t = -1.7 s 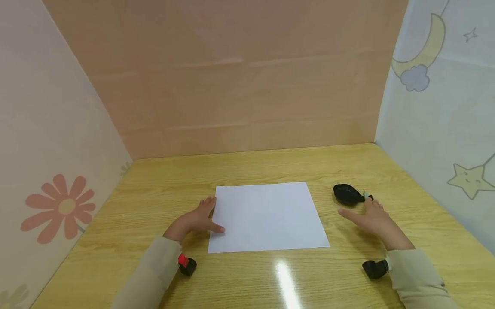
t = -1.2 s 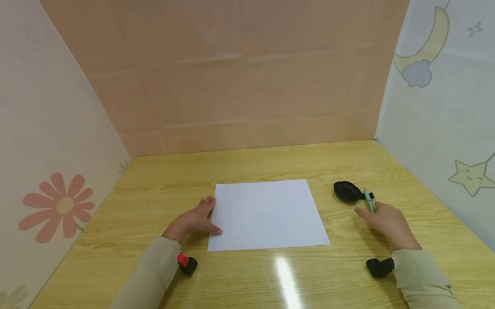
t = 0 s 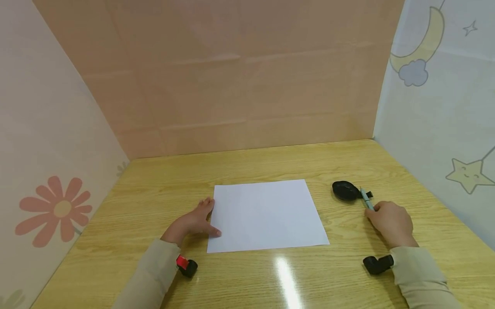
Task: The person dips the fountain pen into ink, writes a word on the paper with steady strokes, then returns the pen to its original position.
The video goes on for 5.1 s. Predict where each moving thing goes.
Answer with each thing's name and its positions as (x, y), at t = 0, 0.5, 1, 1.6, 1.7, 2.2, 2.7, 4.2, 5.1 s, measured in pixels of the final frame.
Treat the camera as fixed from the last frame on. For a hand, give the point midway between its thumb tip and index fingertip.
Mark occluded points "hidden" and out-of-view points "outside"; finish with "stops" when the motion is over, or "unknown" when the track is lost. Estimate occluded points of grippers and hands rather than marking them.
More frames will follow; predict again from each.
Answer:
pale green fountain pen: (367, 201) (370, 200) (376, 199) (376, 197) (377, 197) (381, 196) (379, 191) (364, 193) (363, 193)
right hand: (378, 218) (382, 213) (387, 205) (387, 202) (387, 201) (390, 200) (384, 192) (369, 193) (366, 193)

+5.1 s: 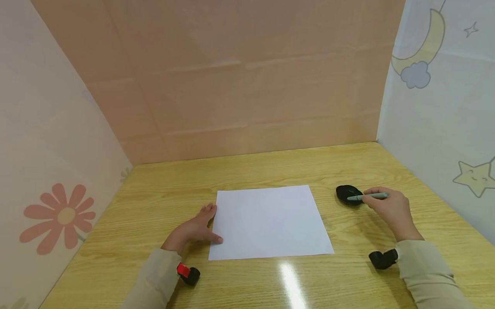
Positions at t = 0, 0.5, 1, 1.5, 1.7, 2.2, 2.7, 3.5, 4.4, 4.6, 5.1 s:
pale green fountain pen: (367, 197) (365, 194) (359, 188) (359, 189) (360, 189) (362, 191) (365, 186) (347, 175) (296, 180) (288, 182) (271, 189)
right hand: (371, 196) (367, 194) (363, 191) (359, 191) (359, 194) (359, 194) (362, 190) (340, 177) (290, 183) (281, 185) (265, 193)

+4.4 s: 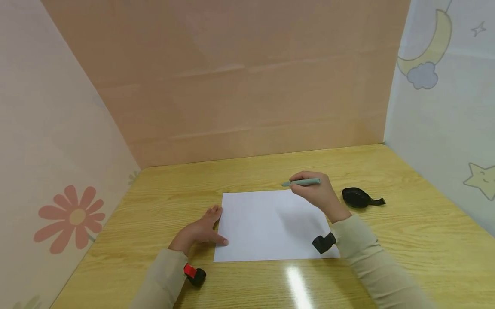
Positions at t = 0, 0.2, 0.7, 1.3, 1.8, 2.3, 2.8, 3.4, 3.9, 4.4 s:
pale green fountain pen: (301, 182) (292, 184) (275, 191) (264, 194) (256, 192) (254, 194) (253, 194) (254, 195) stops
right hand: (295, 185) (286, 187) (270, 195) (259, 198) (251, 198) (249, 200) (249, 200) (250, 200) stops

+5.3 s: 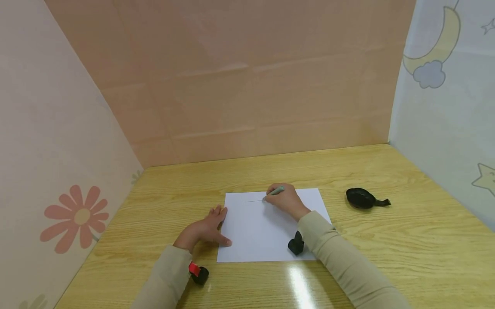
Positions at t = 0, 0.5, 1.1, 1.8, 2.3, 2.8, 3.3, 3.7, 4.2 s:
pale green fountain pen: (274, 192) (282, 192) (291, 191) (302, 191) (309, 190) (317, 190) (322, 190) (322, 189) (320, 185)
right hand: (270, 200) (278, 199) (287, 197) (298, 196) (306, 195) (314, 195) (319, 195) (319, 194) (316, 189)

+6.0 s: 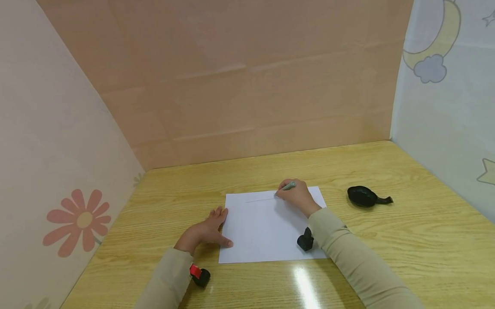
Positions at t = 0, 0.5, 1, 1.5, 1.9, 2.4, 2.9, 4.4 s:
pale green fountain pen: (286, 188) (285, 193) (285, 197) (283, 202) (281, 208) (279, 212) (278, 213) (268, 229)
right hand: (282, 195) (282, 199) (281, 205) (280, 211) (279, 216) (278, 221) (277, 223) (267, 242)

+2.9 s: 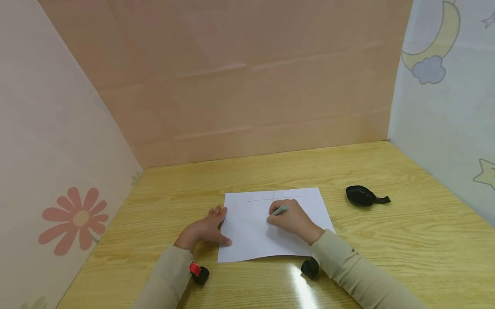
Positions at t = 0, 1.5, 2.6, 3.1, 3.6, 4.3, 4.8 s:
pale green fountain pen: (278, 212) (267, 228) (281, 194) (288, 188) stops
right hand: (277, 223) (266, 241) (276, 202) (284, 194) stops

